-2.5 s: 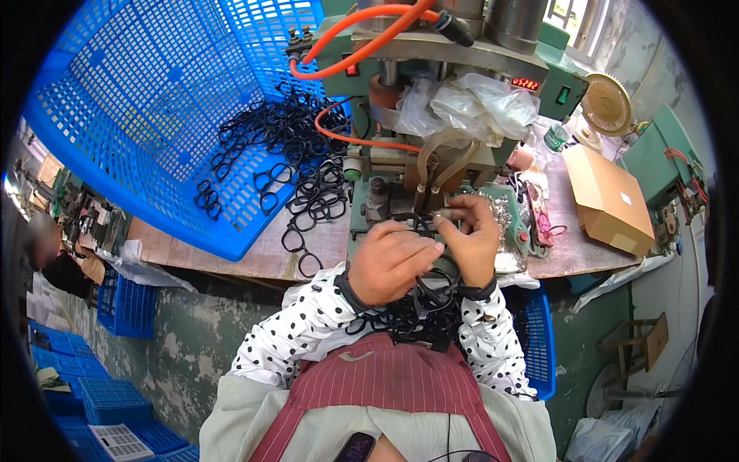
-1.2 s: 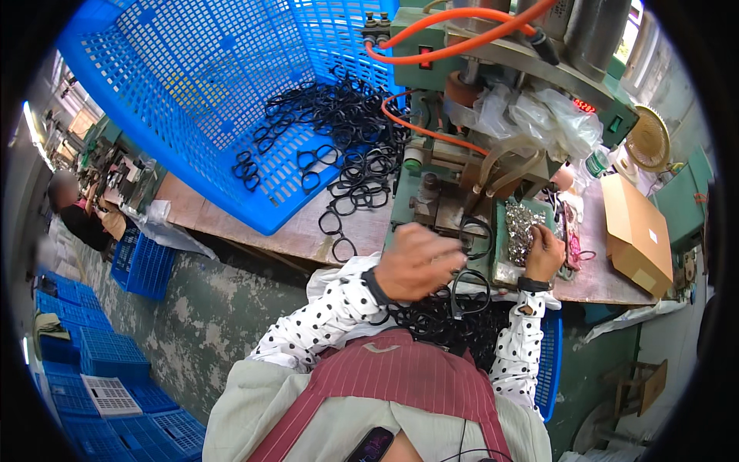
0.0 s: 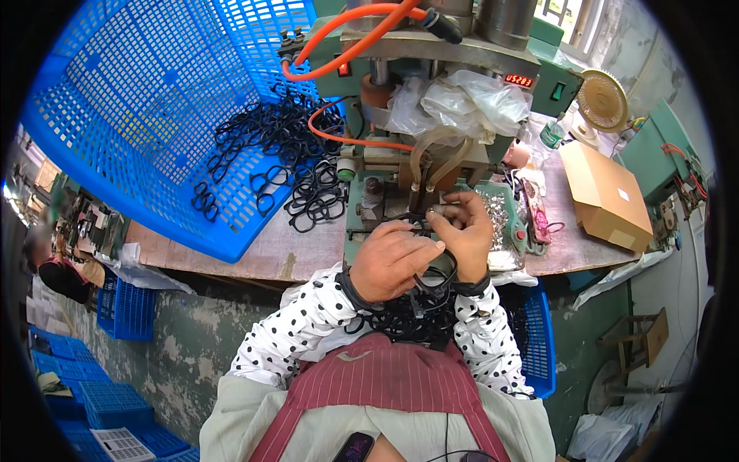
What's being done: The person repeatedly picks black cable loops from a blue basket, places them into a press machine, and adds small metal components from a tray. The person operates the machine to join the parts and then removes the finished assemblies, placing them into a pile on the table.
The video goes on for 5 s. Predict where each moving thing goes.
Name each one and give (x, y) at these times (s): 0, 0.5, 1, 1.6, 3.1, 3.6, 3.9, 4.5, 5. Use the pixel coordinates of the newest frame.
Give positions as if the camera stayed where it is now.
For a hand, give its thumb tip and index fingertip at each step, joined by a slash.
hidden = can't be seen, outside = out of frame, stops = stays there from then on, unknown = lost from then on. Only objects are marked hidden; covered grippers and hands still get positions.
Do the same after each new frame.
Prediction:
black eyeglass frame: hidden hidden hidden hidden (353, 161) (353, 153) (357, 153) (332, 156) (426, 259)
left hand: (419, 270)/(442, 245) (422, 283)/(448, 269) (420, 279)/(446, 265) (335, 188)/(330, 172) (355, 172)/(359, 159) (348, 167)/(352, 157) (352, 166)/(354, 154) (341, 170)/(344, 159) (417, 273)/(445, 260)
right hand: (431, 215)/(445, 196) (456, 200)/(478, 181) (492, 225)/(499, 226) (500, 222)/(502, 219) (417, 208)/(440, 193) (419, 204)/(440, 190) (420, 203)/(444, 187) (418, 204)/(442, 184) (500, 204)/(512, 199)

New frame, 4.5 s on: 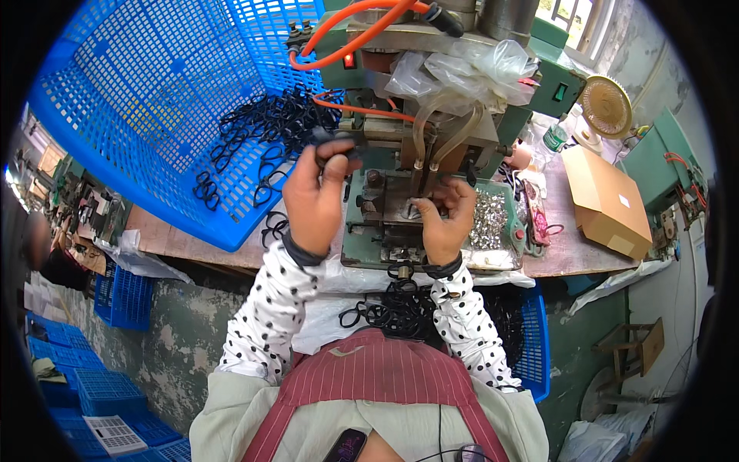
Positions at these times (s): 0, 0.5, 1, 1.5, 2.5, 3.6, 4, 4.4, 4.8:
black eyeglass frame: (335, 148) (424, 255) (435, 252) (430, 253) (423, 256) hidden hidden hidden hidden
black eyeglass frame: hidden hidden hidden hidden (286, 176) (424, 255) (424, 255) (424, 255) (433, 277)
black eyeglass frame: hidden hidden hidden hidden hidden (278, 232) (290, 233) (312, 200) (422, 246)
left hand: (342, 159)/(346, 148) (414, 266)/(443, 254) (419, 267)/(443, 254) (295, 223)/(297, 214) (285, 178)/(286, 178) (407, 266)/(425, 251) (289, 231)/(292, 226) (320, 205)/(314, 196) (417, 266)/(442, 243)
right hand: (418, 198)/(443, 179) (501, 203)/(513, 198) (491, 204)/(494, 205) (493, 206)/(495, 205) (423, 207)/(443, 182) (502, 222)/(503, 219) (499, 222)/(501, 217) (465, 208)/(463, 196) (429, 215)/(449, 191)

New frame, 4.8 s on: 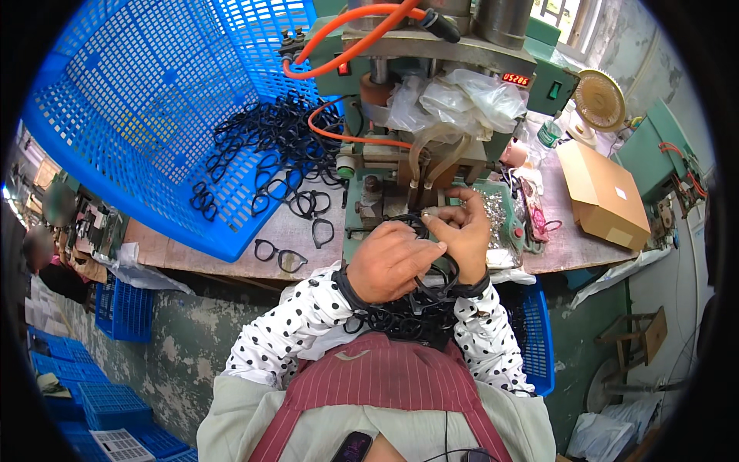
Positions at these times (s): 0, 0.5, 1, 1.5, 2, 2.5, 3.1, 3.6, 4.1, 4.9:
black eyeglass frame: (423, 252) (429, 268) (428, 263) (426, 259) (426, 259) (426, 259) hidden hidden hidden hidden
black eyeglass frame: (279, 254) (279, 254) (279, 254) (279, 254) (277, 230) (403, 224) (406, 272) (346, 151) (348, 152) (349, 161)
left hand: (418, 271)/(442, 247) (420, 284)/(450, 271) (419, 279)/(447, 266) (307, 256)/(306, 241) (285, 230)/(281, 223) (416, 254)/(434, 239) (413, 280)/(427, 264) (342, 162)/(348, 150) (344, 164)/(348, 151) (347, 168)/(347, 156)
right hand: (427, 219)/(446, 194) (440, 199)/(463, 175) (483, 219)/(489, 217) (493, 219)/(496, 224) (486, 222)/(491, 219) (494, 217)/(499, 212) (423, 211)/(436, 195) (418, 205)/(441, 184) (417, 206)/(441, 185) (425, 213)/(445, 186)

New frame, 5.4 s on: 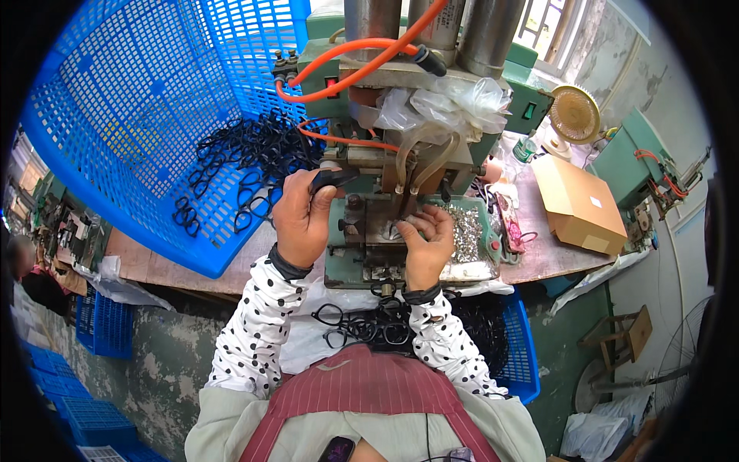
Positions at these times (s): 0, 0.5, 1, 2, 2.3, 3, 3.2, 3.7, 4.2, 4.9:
black eyeglass frame: (331, 179) (332, 182) (335, 184) (412, 274) (406, 272) (406, 272) (406, 272) hidden hidden hidden
black eyeglass frame: hidden hidden hidden hidden hidden (279, 221) (277, 233) (324, 190) (331, 168) (408, 274)
left hand: (332, 187)/(330, 175) (332, 187)/(332, 176) (333, 188)/(332, 177) (397, 288)/(423, 272) (300, 204)/(282, 189) (285, 232)/(277, 227) (286, 242)/(279, 237) (331, 200)/(331, 187) (330, 180)/(334, 170) (398, 282)/(424, 270)
right hand: (399, 224)/(423, 207) (390, 223)/(414, 209) (393, 223)/(417, 209) (472, 230)/(472, 226) (473, 232)/(474, 229) (455, 230)/(457, 224) (439, 231)/(441, 222) (398, 225)/(418, 205) (397, 220)/(421, 201) (471, 228)/(481, 221)

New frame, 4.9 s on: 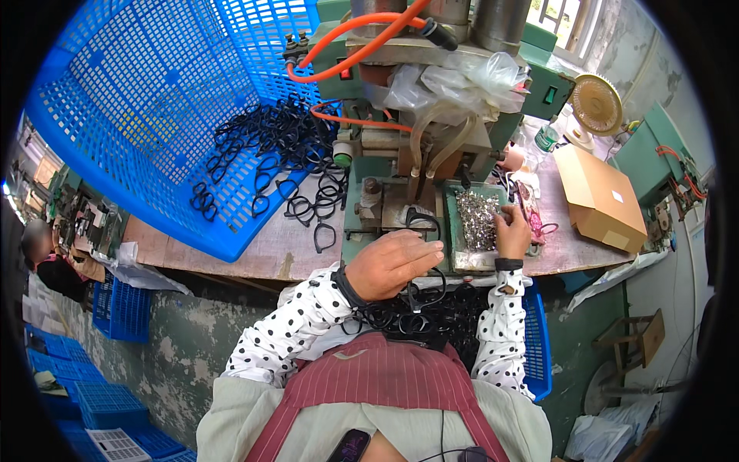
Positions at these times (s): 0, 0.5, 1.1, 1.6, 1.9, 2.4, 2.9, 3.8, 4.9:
black eyeglass frame: (424, 260) (423, 262) (423, 262) (423, 262) (427, 286) hidden hidden hidden hidden
black eyeglass frame: (303, 209) (303, 209) (305, 192) (394, 224) (412, 240) (425, 260) (422, 260) (422, 260) hidden
black eyeglass frame: (323, 224) (323, 224) (323, 224) (323, 224) (323, 224) (323, 224) (323, 224) (314, 212) (424, 261)
left hand: (414, 268)/(441, 256) (414, 279)/(437, 263) (309, 199)/(310, 196) (404, 249)/(422, 232) (420, 267)/(437, 249) (417, 275)/(446, 264) (412, 277)/(435, 262) (310, 202)/(298, 189) (418, 275)/(445, 261)
right hand: (491, 216)/(501, 209) (486, 217)/(488, 212) (489, 215)/(490, 211) (430, 216)/(450, 194) (421, 212)/(442, 188) (493, 214)/(506, 205) (487, 219)/(492, 220) (466, 211)/(465, 200) (486, 214)/(498, 204)

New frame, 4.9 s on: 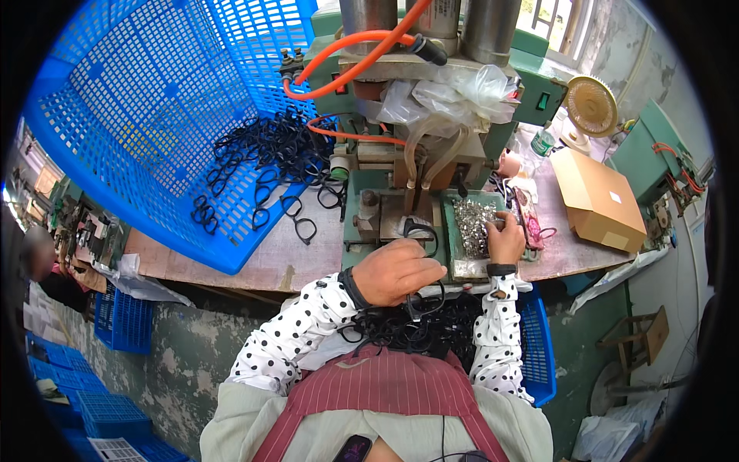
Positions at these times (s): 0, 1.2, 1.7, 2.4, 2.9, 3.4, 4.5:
black eyeglass frame: (298, 218) (290, 207) (396, 239) (410, 251) (349, 160) (349, 172) (428, 273)
left hand: (417, 285)/(443, 271) (296, 217)/(296, 211) (394, 257)/(414, 243) (412, 273)/(432, 263) (344, 180)/(349, 166) (347, 184)/(353, 171) (401, 279)/(418, 255)
right hand: (483, 222)/(495, 211) (482, 223)/(484, 221) (493, 224)/(497, 218) (468, 222)/(470, 215) (412, 219)/(431, 200) (411, 217)/(434, 199) (486, 233)/(488, 231)

